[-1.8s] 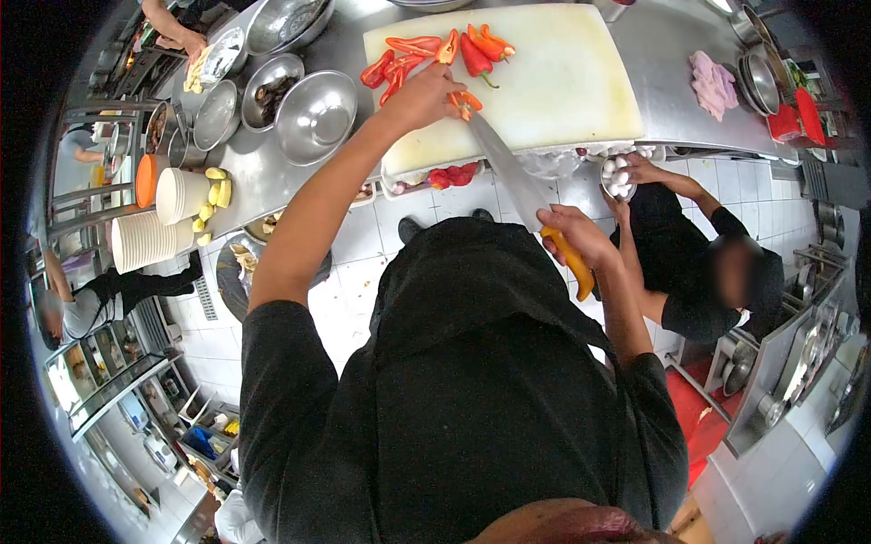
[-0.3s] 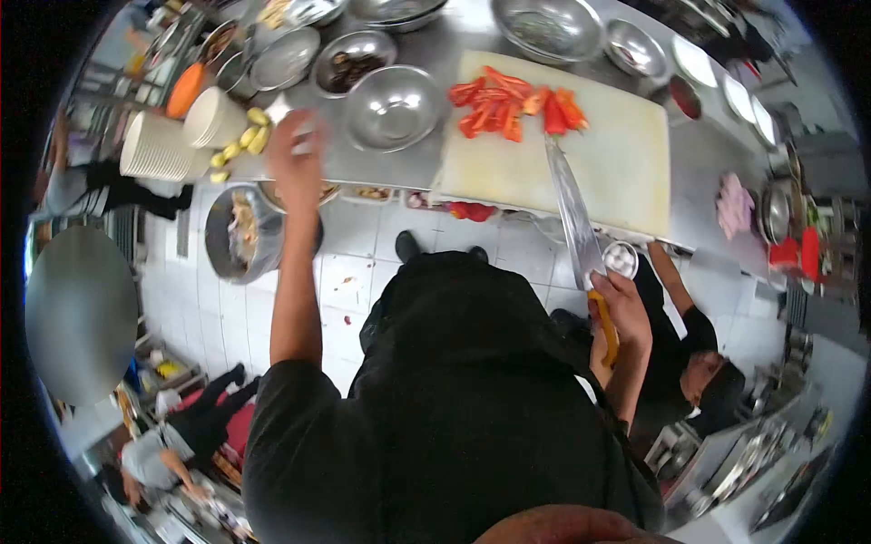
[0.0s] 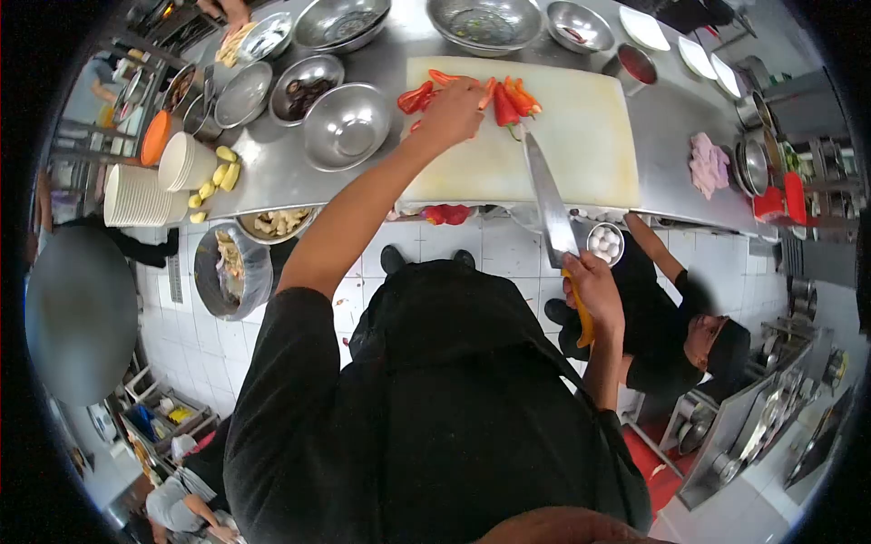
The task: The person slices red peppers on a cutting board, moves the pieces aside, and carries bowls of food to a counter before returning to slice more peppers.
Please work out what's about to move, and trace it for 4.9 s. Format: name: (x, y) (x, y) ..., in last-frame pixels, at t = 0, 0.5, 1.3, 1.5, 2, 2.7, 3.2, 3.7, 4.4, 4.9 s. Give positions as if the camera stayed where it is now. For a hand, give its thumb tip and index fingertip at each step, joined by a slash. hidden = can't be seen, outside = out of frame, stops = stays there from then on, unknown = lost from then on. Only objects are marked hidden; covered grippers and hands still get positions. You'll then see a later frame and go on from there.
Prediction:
chef's knife with yellow handle: (558, 234) (548, 232) (558, 245) (556, 242) (547, 243) (532, 258) (532, 257) (504, 210) (510, 202) (554, 231)
red pepper half: (486, 92) (502, 147) (500, 152) (499, 153) (496, 152) (492, 150) (496, 151) (474, 104) stops
left hand: (480, 113)/(481, 97) (507, 166)/(498, 148) (496, 166)/(505, 142) (496, 168)/(505, 143) (487, 166)/(504, 145) (485, 164)/(501, 141) (491, 152)/(501, 146) (316, 123)/(317, 119) (195, 240)/(182, 247) (481, 128)/(487, 113)
right hand: (565, 258)/(565, 270) (558, 251)/(560, 266) (574, 270)/(579, 284) (573, 265)/(581, 276) (560, 260)/(561, 279) (543, 268)/(541, 282) (546, 268)/(545, 282) (516, 224)/(513, 236) (523, 218)/(524, 233) (561, 250)/(557, 265)

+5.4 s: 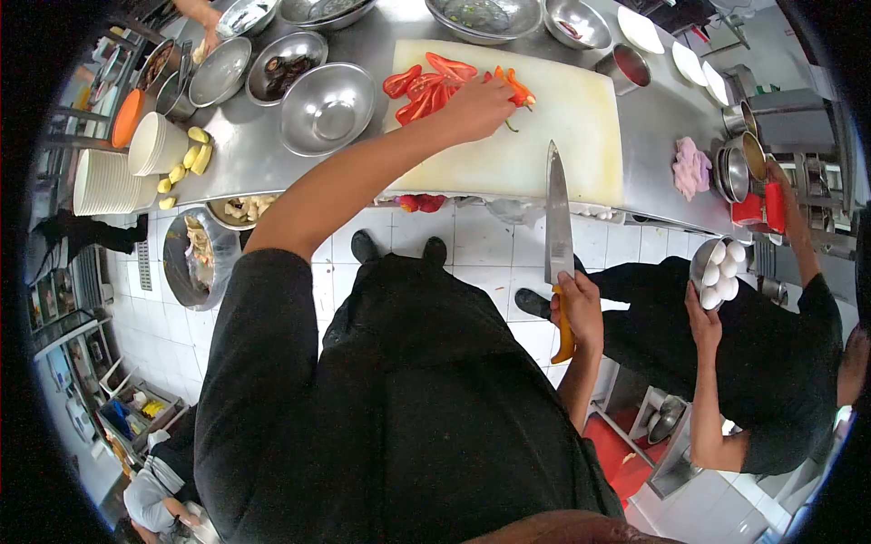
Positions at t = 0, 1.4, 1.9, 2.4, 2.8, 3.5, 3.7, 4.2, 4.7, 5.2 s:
chef's knife with yellow handle: (559, 248) (531, 265) (531, 252) (531, 252) (531, 254) (535, 264) (530, 265) (522, 267) (524, 266) (515, 256)
red pepper half with green stem: (501, 95) (479, 154) (483, 154) (479, 154) (477, 154) (473, 156) (472, 156) (473, 154) (478, 150) (420, 112)
left hand: (496, 116)/(505, 110) (467, 166)/(490, 141) (480, 171)/(486, 136) (478, 174)/(485, 134) (472, 175)/(483, 133) (467, 174)/(486, 141) (467, 174)/(487, 141) (470, 173)/(483, 136) (467, 168)/(494, 154) (492, 126)/(496, 119)
right hand: (562, 274)/(557, 286) (544, 293)/(543, 311) (543, 278)/(544, 297) (547, 278)/(550, 291) (547, 278)/(549, 293) (545, 278)/(545, 297) (540, 277)/(537, 293) (532, 280)/(531, 294) (533, 278)/(532, 291) (527, 272)/(523, 284)

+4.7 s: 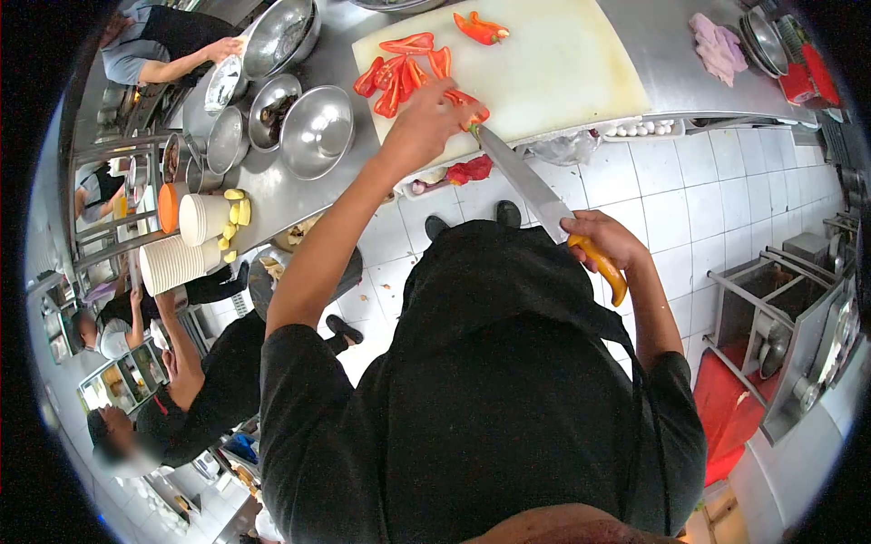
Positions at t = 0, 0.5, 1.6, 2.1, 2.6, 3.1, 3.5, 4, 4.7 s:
chef's knife with yellow handle: (551, 209) (540, 201) (552, 154) (594, 174) (598, 196) (583, 195) (588, 193) (593, 182) (583, 182)
red pepper half with green stem: (468, 107) (390, 100) stops
orange-red pepper half: (478, 30) (478, 30) (478, 30) (494, 35) (497, 87) stops
left hand: (455, 131)/(474, 107) (448, 83)/(449, 75) (213, 280)/(216, 273) (484, 50)/(493, 27) (490, 89)/(501, 79) (490, 104)/(496, 76) (499, 100)/(501, 75) (501, 93)/(496, 78) (498, 102)/(497, 75)
right hand: (564, 219)/(569, 233) (556, 215)/(559, 229) (574, 177)/(582, 196) (602, 192)/(602, 212) (612, 221)/(613, 244) (603, 219)/(607, 242) (609, 211)/(613, 234) (617, 211)/(619, 219) (604, 205)/(613, 218)

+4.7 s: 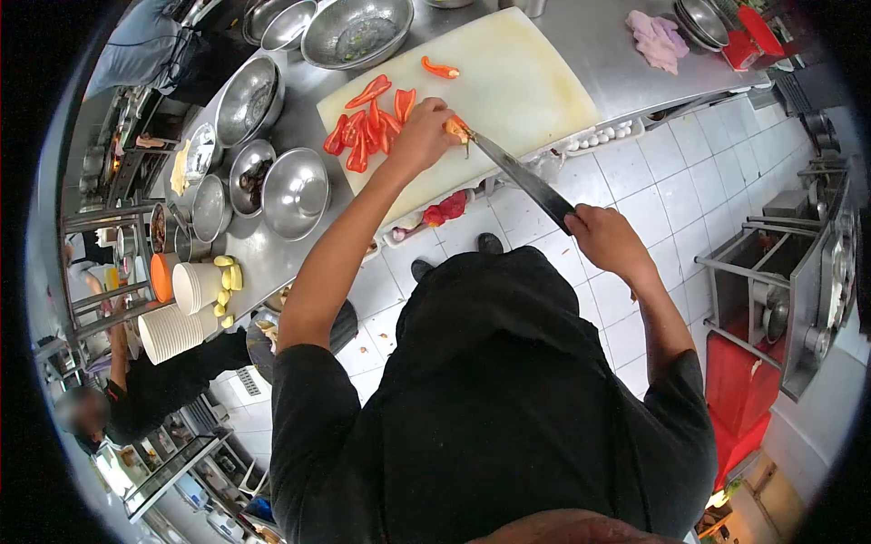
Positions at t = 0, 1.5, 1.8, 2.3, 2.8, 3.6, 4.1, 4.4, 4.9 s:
chef's knife with yellow handle: (547, 201) (538, 214) (539, 211) (544, 214) (534, 213) (540, 187) (575, 206) (593, 219) (573, 199)
orange-red pepper half: (457, 129) (452, 131) (453, 130) (452, 135) (440, 134) stops
slim curved red pepper half: (440, 69) (440, 69) (440, 69) (440, 69) (440, 69) (440, 69) (448, 72) (454, 83) (477, 119)
left hand: (457, 141)/(452, 116) (446, 147)/(447, 117) (444, 151)/(462, 134) (443, 148)/(451, 140) (276, 178)/(274, 172) (238, 325)/(225, 338) (445, 84)/(447, 72) (456, 91)/(457, 88) (476, 127)/(477, 112)
right hand: (570, 219)/(582, 229) (552, 223)/(562, 240) (551, 221)/(559, 237) (554, 218)/(561, 234) (552, 222)/(561, 241) (558, 204)/(569, 223) (590, 232)/(592, 249) (605, 241)/(605, 262) (593, 213)/(603, 236)

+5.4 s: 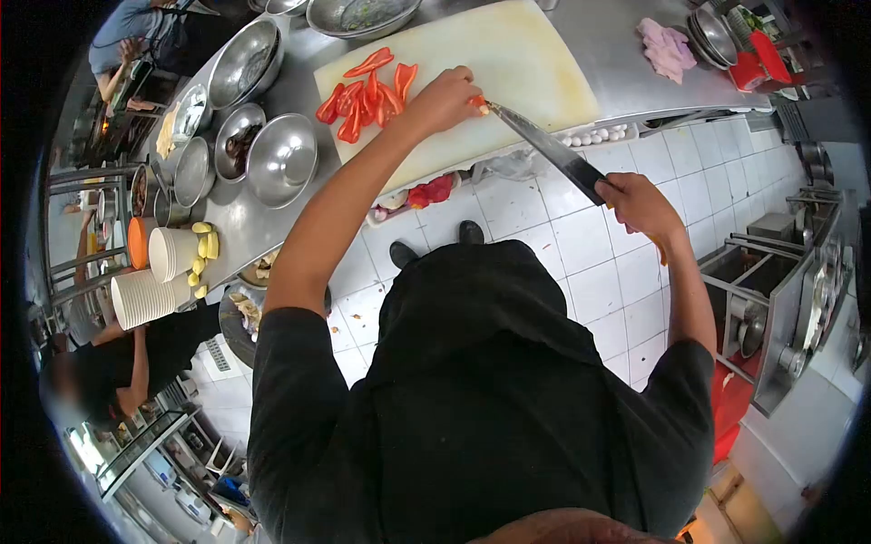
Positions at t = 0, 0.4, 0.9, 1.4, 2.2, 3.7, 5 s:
chef's knife with yellow handle: (576, 170) (573, 182) (558, 191) (551, 192) (497, 157) (355, 285) (544, 67)
slim curved red pepper half: (478, 103) (476, 107) (474, 108) (470, 87) hidden (481, 94) (481, 94)
left hand: (477, 114)/(479, 96) (474, 115)/(479, 97) (473, 116)/(478, 96) (476, 117)/(481, 111) (288, 274)/(287, 270) (262, 339)/(259, 336) (504, 108)/(504, 100)
right hand: (600, 186)/(610, 207) (586, 185)/(595, 206) (569, 194)/(574, 214) (564, 198)/(571, 216) (524, 179)/(534, 196) (375, 303)/(361, 290) (579, 96)/(572, 79)

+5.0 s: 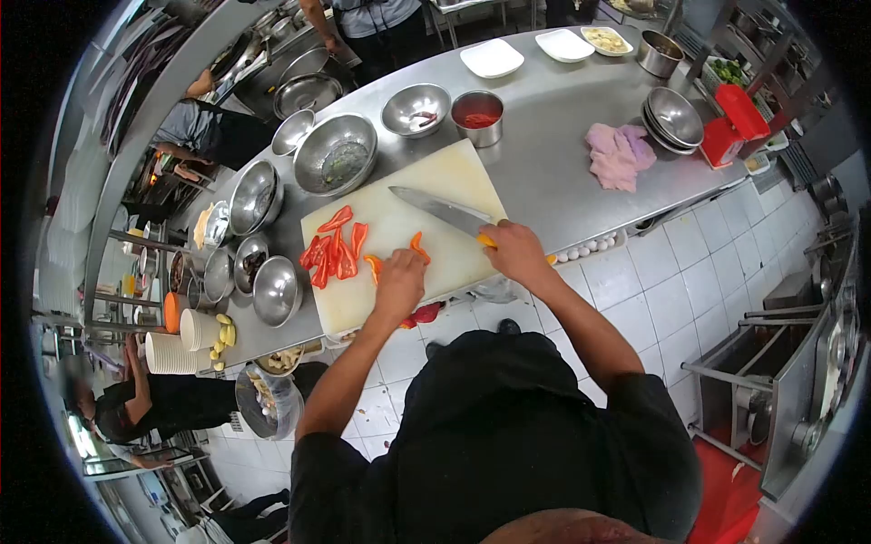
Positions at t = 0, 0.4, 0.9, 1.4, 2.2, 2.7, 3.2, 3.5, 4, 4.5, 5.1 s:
steel pot of red sauce: (478, 117) (477, 115) (503, 132) stops
slim curved red pepper half: (419, 248) (419, 248) (411, 254) (426, 252) stops
left hand: (422, 269)/(422, 262) (425, 277)/(425, 265) (403, 260)/(403, 255) (417, 235)/(421, 231) (435, 264)/(431, 248) (423, 253)/(421, 239) (413, 262)/(411, 261) (397, 273)/(394, 271) (391, 282)/(387, 278) (360, 235)/(359, 228) (368, 7)/outside
right hand: (489, 249)/(484, 232) (488, 141)/(485, 132) (510, 173)/(508, 159) (472, 246)/(470, 228) (437, 276)/(440, 266) (433, 269)/(441, 254) (496, 233)/(495, 227) (509, 217)/(507, 210) (561, 247)/(560, 237) (566, 173)/(562, 165) (558, 136)/(552, 127)

